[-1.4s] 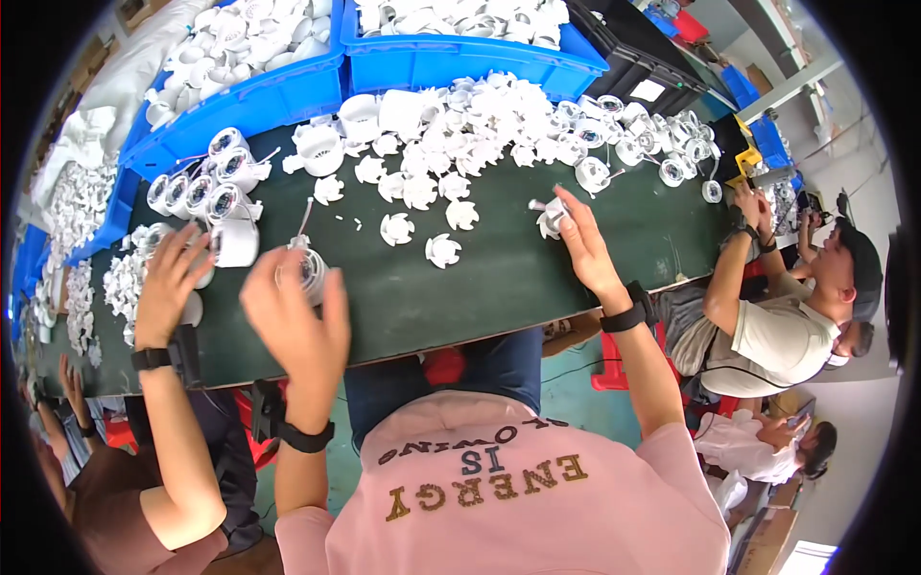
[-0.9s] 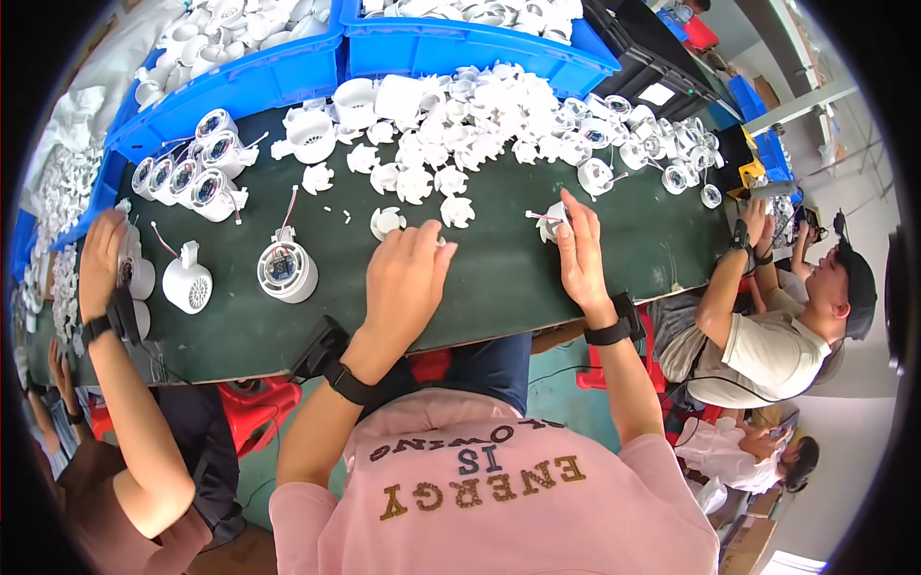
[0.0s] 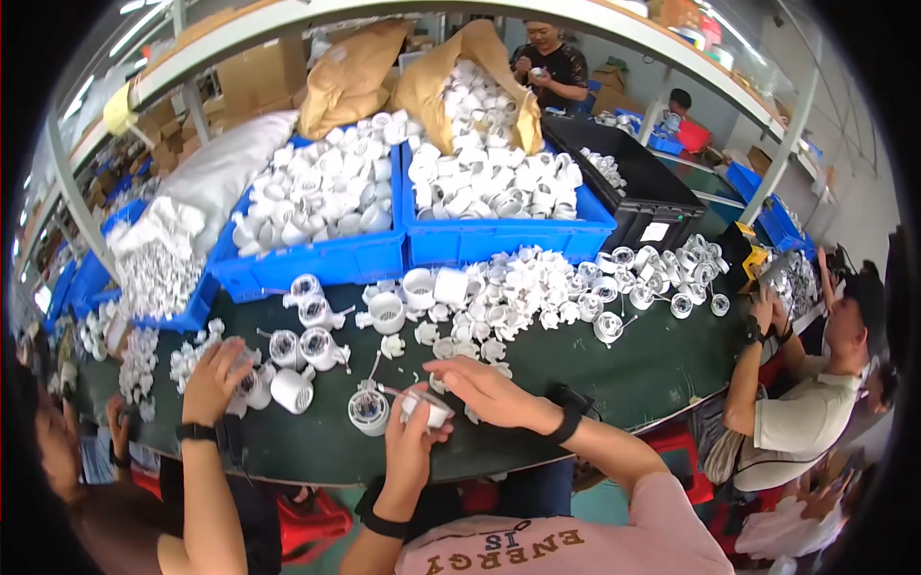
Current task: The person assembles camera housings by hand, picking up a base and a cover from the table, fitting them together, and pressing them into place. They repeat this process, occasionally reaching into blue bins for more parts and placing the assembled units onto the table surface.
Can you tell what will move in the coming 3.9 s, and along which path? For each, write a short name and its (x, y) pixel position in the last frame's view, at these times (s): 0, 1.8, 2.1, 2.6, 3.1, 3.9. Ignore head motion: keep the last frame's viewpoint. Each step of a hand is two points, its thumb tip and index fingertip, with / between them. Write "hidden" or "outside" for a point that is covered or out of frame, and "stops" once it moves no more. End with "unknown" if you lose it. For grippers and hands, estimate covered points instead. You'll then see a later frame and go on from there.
round wired base: (426, 410) (417, 458) (418, 454) (423, 458) (422, 455) (418, 450)
left hand: (434, 409)/(429, 388) (419, 456)/(416, 442) (420, 454)/(416, 438) (424, 457)/(419, 439) (419, 450)/(419, 438) (416, 446)/(414, 434)
right hand: (440, 390)/(424, 364) (462, 230)/(467, 189) (467, 225)/(471, 185) (476, 231)/(480, 199) (477, 228)/(475, 192) (478, 287)/(462, 239)

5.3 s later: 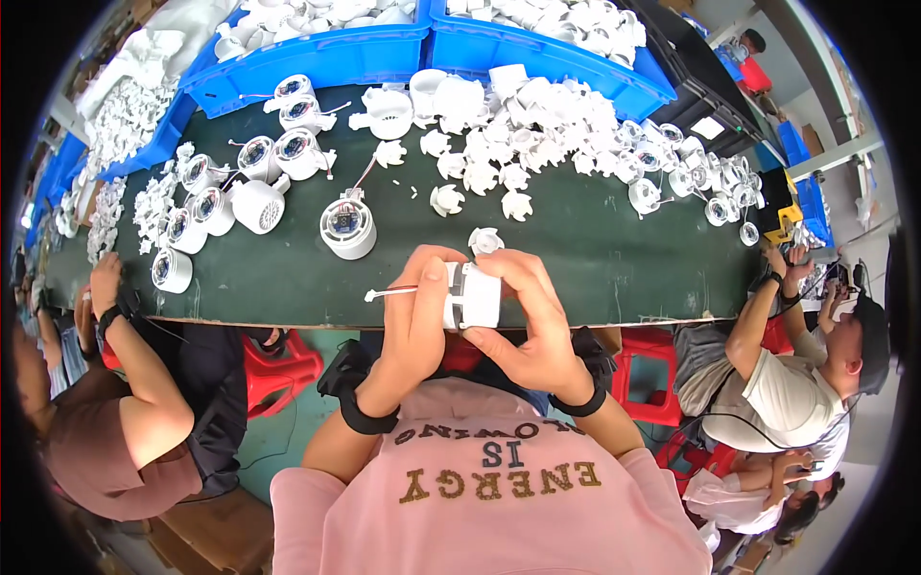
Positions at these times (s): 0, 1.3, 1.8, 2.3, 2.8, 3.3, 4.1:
round wired base: (452, 295) (473, 316) (472, 302) stops
white cylindrical cover: (482, 296) (506, 319) (500, 306) (507, 305) (507, 303) (502, 306) (501, 308)
left hand: (429, 262)/(458, 265) (471, 298)/(485, 279) (463, 264)/(487, 275) (459, 264)/(487, 272) (457, 262)/(487, 269) (455, 268)/(487, 273) (454, 274)/(484, 273)
right hand: (472, 331)/(486, 261) (503, 341)/(505, 266) (497, 303)/(499, 255) (503, 306)/(508, 255) (499, 308)/(508, 256) (506, 306)/(501, 257) (508, 310)/(499, 263)

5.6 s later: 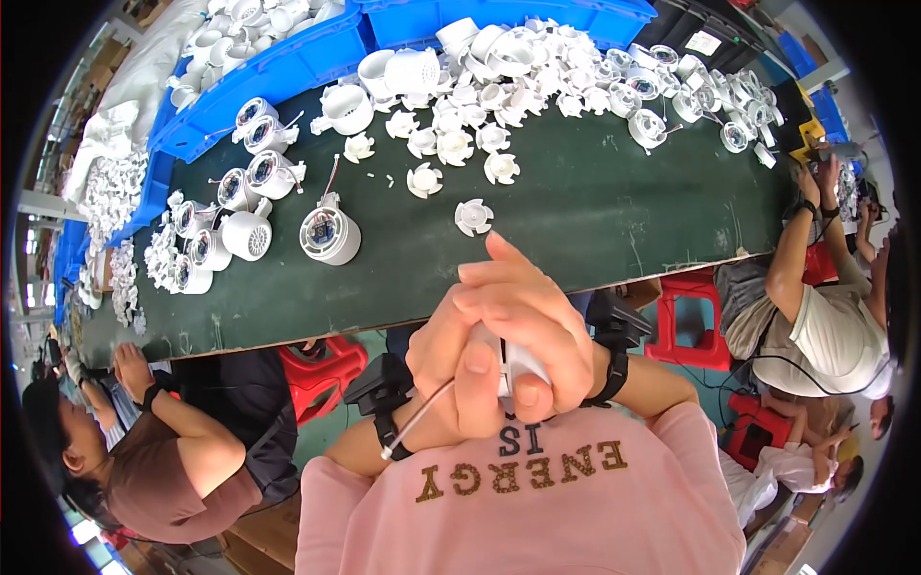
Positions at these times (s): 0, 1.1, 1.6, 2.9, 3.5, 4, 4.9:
round wired base: (489, 362) (511, 232) (585, 234) (488, 344) (430, 297) (275, 298) (267, 285)
white cylindrical cover: (521, 367) (515, 211) (562, 232) (475, 343) (428, 294) (276, 298) hidden
white housing with grille: (412, 72) (412, 72) (407, 76) (452, 343) (419, 289) (275, 296) (274, 284)
round wired base: (648, 128) (648, 128) (648, 128) (648, 128) (648, 128) (630, 142) (609, 166)
left hand: (482, 347)/(500, 299) (465, 226)/(523, 256) (399, 94)/(416, 52) (422, 345)/(442, 286) (435, 304)/(399, 253) (261, 289)/(254, 276) (515, 277)/(507, 224)
right hand: (540, 395)/(493, 311) (530, 232)/(527, 185) (591, 247)/(558, 203) (474, 408)/(480, 288) (521, 290)/(525, 226) (616, 156)/(621, 121) (615, 173)/(616, 144)

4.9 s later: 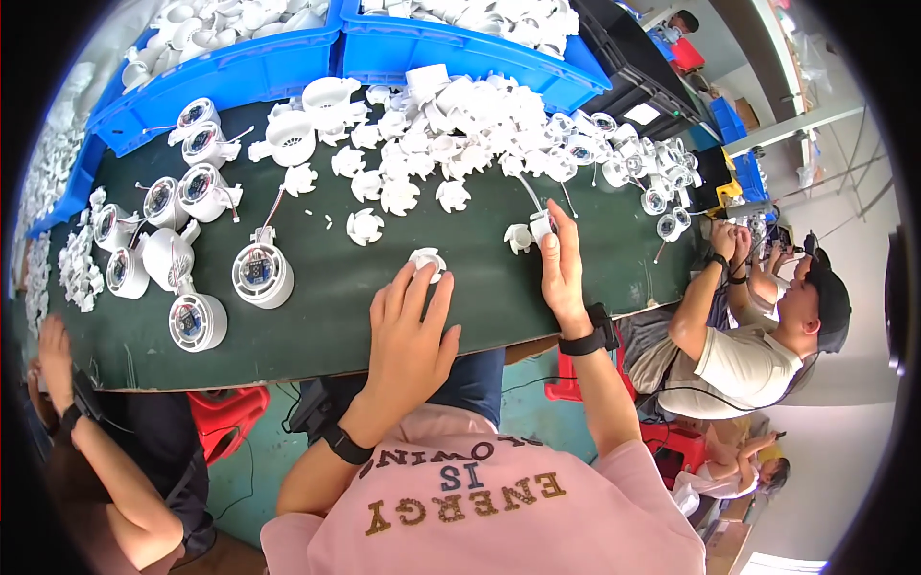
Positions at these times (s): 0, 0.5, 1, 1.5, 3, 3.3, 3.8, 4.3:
round wired base: (543, 227) (536, 230) (526, 224) (407, 338) (433, 390) (441, 399) (447, 392) (435, 386)
white cylindrical cover: (477, 112) (477, 112) (477, 112) (477, 112) (502, 387) (502, 400) (510, 396) (492, 385)
left hand: (449, 330)/(447, 279) (457, 339)/(456, 292) (450, 338)/(450, 290) (390, 320)/(399, 298) (437, 390)/(431, 329) (443, 399)/(444, 340) (439, 392)/(443, 335) (433, 384)/(435, 331)
right hand: (548, 234)/(550, 206) (539, 238)/(544, 207) (524, 236)/(533, 204) (470, 155)/(482, 122) (474, 382)/(455, 291) (472, 411)/(441, 320) (474, 397)/(466, 330) (453, 391)/(432, 315)

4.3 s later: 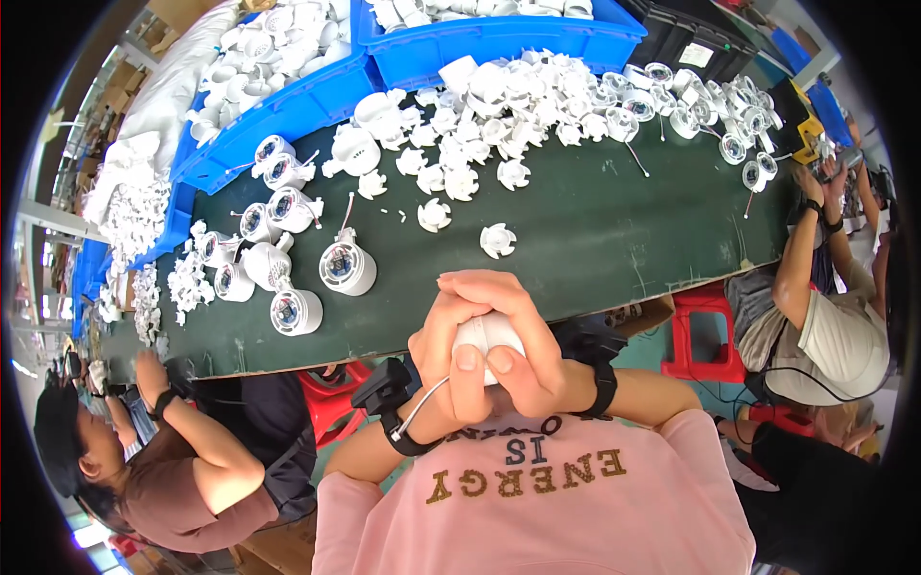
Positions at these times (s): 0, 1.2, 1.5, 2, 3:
round wired base: (471, 348) (582, 260) (565, 247) (575, 233) (501, 333)
white cylindrical cover: (502, 342) (587, 262) (568, 250) (559, 237) (490, 333)
white housing with grille: (378, 115) (399, 155) (497, 281) (487, 301) (468, 332)
left hand: (470, 347)/(480, 299) (446, 183)/(401, 140) (521, 303)/(493, 257) (509, 344)/(483, 273) (464, 326)/(465, 291)
right hand: (489, 353)/(462, 282) (592, 239)/(578, 241) (569, 229)/(587, 216) (560, 249)/(581, 201) (499, 376)/(498, 296)

